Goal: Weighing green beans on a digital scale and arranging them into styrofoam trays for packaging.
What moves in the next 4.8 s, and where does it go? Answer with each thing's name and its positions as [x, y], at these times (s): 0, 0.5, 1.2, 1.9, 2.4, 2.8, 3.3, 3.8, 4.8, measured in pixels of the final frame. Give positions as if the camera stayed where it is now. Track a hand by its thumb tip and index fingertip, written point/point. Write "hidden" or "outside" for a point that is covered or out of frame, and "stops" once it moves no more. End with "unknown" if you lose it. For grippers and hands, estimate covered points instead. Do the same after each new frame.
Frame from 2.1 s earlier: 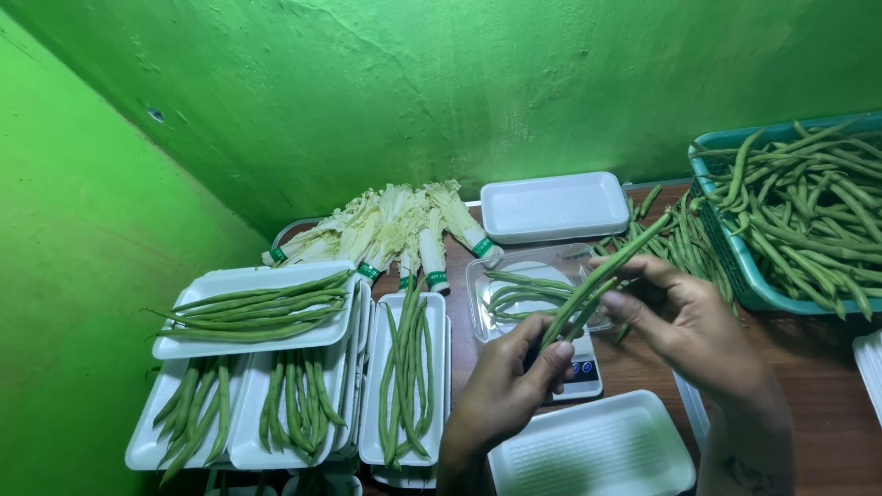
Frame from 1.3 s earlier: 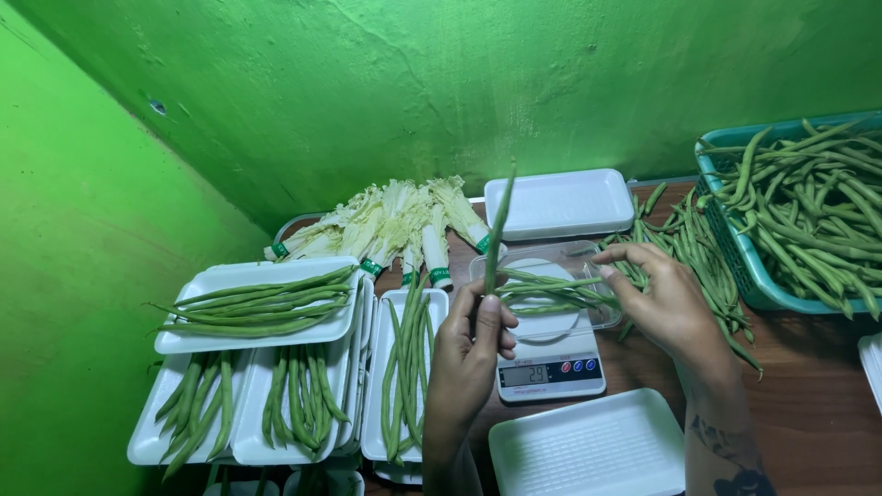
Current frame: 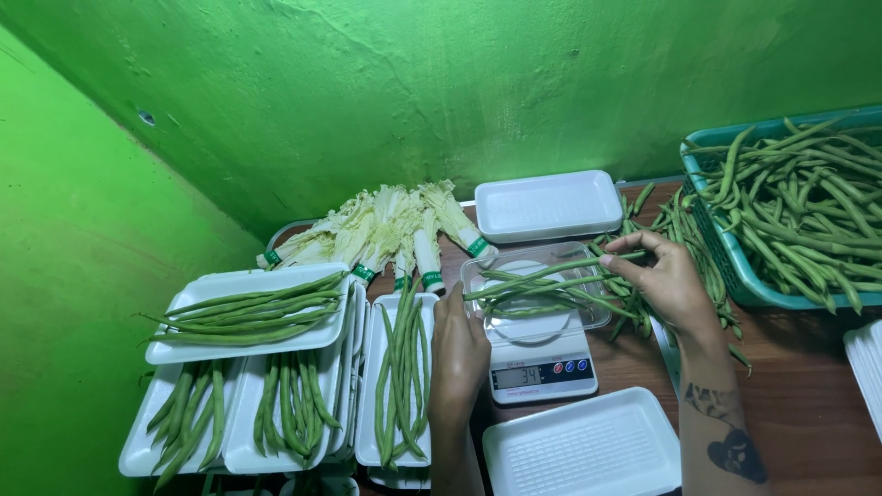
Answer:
green bean: hidden [756, 241] [727, 262] [549, 289] hidden hidden hidden hidden hidden
green bean: hidden hidden hidden hidden hidden hidden [779, 177] [713, 212] [553, 295]
left hand: [474, 311]/[460, 280] [490, 318]/[472, 285] [502, 320]/[491, 285] [471, 315]/[476, 304] [490, 317]/[490, 304] [495, 317]/[495, 301] [497, 318]/[500, 303] [499, 315]/[499, 299] [483, 309]/[485, 294]
right hand: [602, 260]/[607, 255] [765, 265]/[778, 240] [786, 277]/[764, 273] [604, 296]/[590, 282] [770, 246]/[756, 221] [687, 234]/[686, 199] [811, 180]/[814, 162] unknown

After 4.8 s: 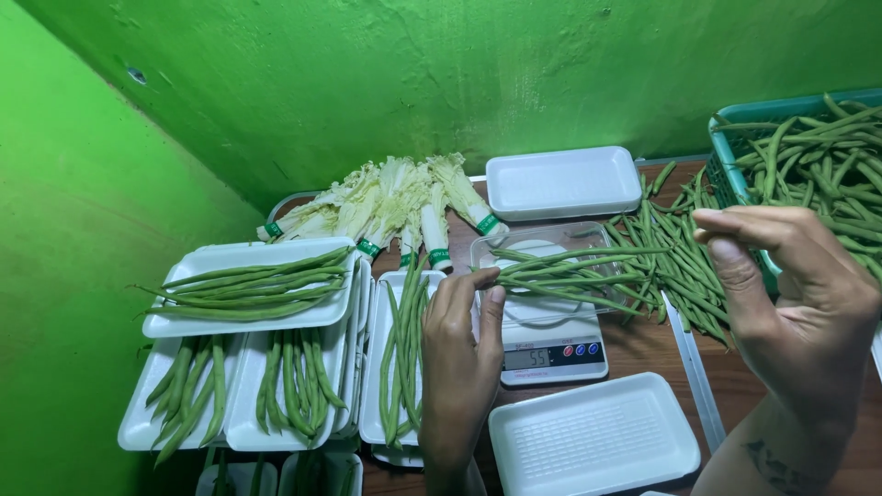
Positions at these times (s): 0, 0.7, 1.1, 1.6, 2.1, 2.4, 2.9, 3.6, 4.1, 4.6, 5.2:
white styrofoam tray: [562, 180] [562, 180] [563, 178] [563, 176] [550, 212] [463, 250] [435, 276] [588, 348] [584, 315] stops
bunch of green beans: [562, 274] [562, 274] [562, 274] [562, 274] [562, 274] [551, 277] [546, 274] [582, 358] [579, 317] stops
left hand: [497, 293]/[499, 276] [499, 294]/[501, 278] [497, 291]/[500, 273] [495, 288]/[497, 272] [506, 285]/[446, 231] [447, 297]/[440, 276] [419, 297]/[392, 271] [546, 321]/[558, 296] [540, 300]/[521, 281] [545, 305]/[547, 277] [541, 305]/[528, 284]
right hand: [715, 231]/[705, 214] [687, 229]/[679, 217] [623, 166]/[632, 151] [636, 186]/[640, 175] [634, 132]/[642, 122] [554, 256]/[541, 216] [544, 296]/[540, 272] [619, 332]/[551, 322] [608, 302]/[621, 270] [622, 333]/[590, 293] [661, 304]/[667, 287]

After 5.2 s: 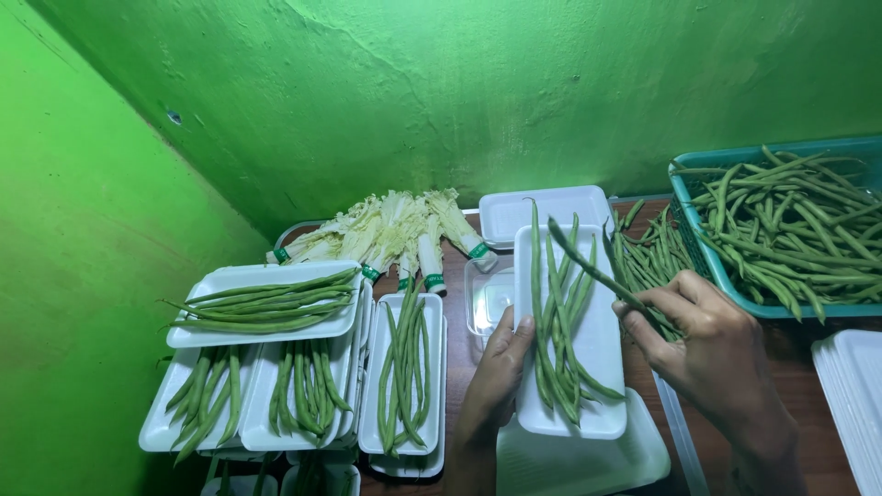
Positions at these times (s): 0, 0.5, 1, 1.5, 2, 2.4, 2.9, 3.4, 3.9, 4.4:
white styrofoam tray: [568, 332] [567, 332] [551, 323] [550, 323] [550, 327] [543, 327] [541, 329] [538, 324] [535, 324] [533, 332]
bunch of green beans: [562, 331] [560, 329] [554, 323] [553, 322] [548, 318] [542, 313] [538, 313] [537, 314] [534, 317] [533, 328]
left hand: [528, 318]/[517, 302] [525, 322]/[516, 307] [515, 320]/[518, 298] [518, 319]/[518, 296] [522, 323]/[524, 300] [512, 320]/[506, 300] [517, 324]/[504, 300] [506, 324]/[493, 304] [502, 319]/[488, 295] [520, 324]/[504, 298]
right hand: [629, 315]/[633, 301] [603, 317]/[608, 318] [583, 333]/[584, 302] [567, 325]/[571, 294] [550, 322]/[552, 302] [537, 341]/[538, 302] [538, 343]/[541, 300] [528, 381]/[531, 354] [543, 392]/[530, 364] [557, 323]/[555, 302]

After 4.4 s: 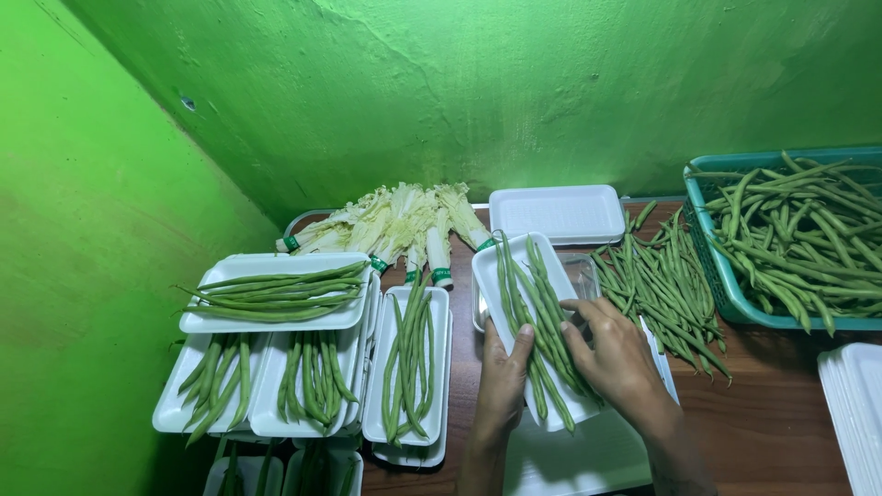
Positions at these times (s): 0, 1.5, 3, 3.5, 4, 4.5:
white styrofoam tray: [539, 332] [243, 369] [259, 369] [249, 369] stops
bunch of green beans: [539, 328] [248, 366] [260, 366] [252, 370] stops
left hand: [527, 324]/[511, 297] [242, 403]/[174, 421] [247, 402]/[179, 429] [250, 407]/[152, 454] [307, 419]/[213, 440] [487, 336]/[480, 300]
right hand: [564, 325]/[563, 303] [347, 328]/[337, 320] [428, 276]/[419, 260] [630, 340]/[613, 322] [757, 291]/[762, 271] [879, 217]/[869, 210]

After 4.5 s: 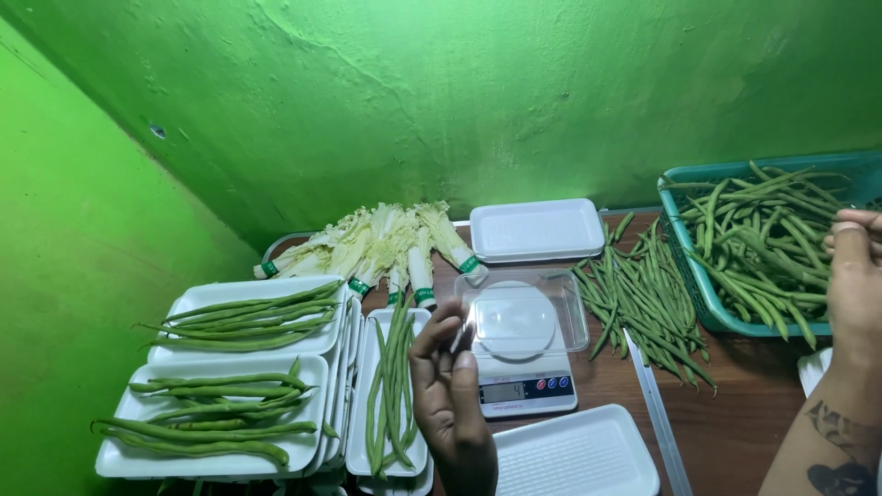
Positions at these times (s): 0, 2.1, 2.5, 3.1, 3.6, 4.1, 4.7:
handful of green beans: hidden hidden hidden [761, 282] [760, 296] [755, 234] [755, 234]
long green bean: hidden hidden hidden hidden [830, 310] [643, 324] [541, 368]
left hand: [466, 363]/[457, 326] [474, 325]/[491, 306] [475, 331]/[493, 311] [474, 333]/[492, 315] [476, 332]/[495, 314] [539, 330]/[543, 296] [552, 323]/[559, 320]

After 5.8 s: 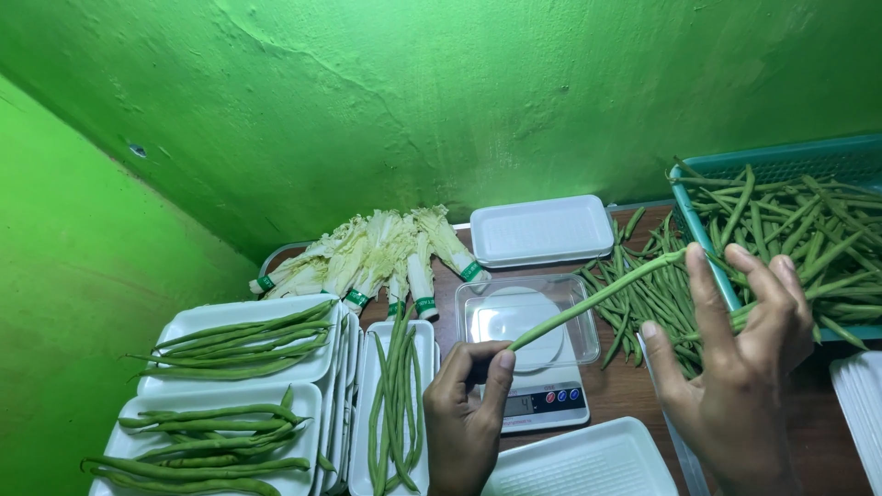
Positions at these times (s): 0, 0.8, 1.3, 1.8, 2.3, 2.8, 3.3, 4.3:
long green bean: [595, 299] [623, 312] [536, 314] stops
curved green bean: hidden hidden hidden hidden [722, 315] [578, 347] [598, 325] [552, 322]
left hand: [507, 357]/[512, 353] [542, 362]/[554, 353] [467, 357]/[473, 359] [476, 353]/[468, 336] [510, 350]/[509, 323] [571, 371]/[580, 362] [520, 359]/[532, 345] [487, 341]/[485, 320]
right hand: [651, 324]/[686, 258] [635, 302]/[637, 293] [567, 294]/[594, 270] [816, 274]/outside [750, 284]/[742, 281] [588, 340]/[583, 334] [656, 312]/[662, 290] [732, 290]/[733, 284]

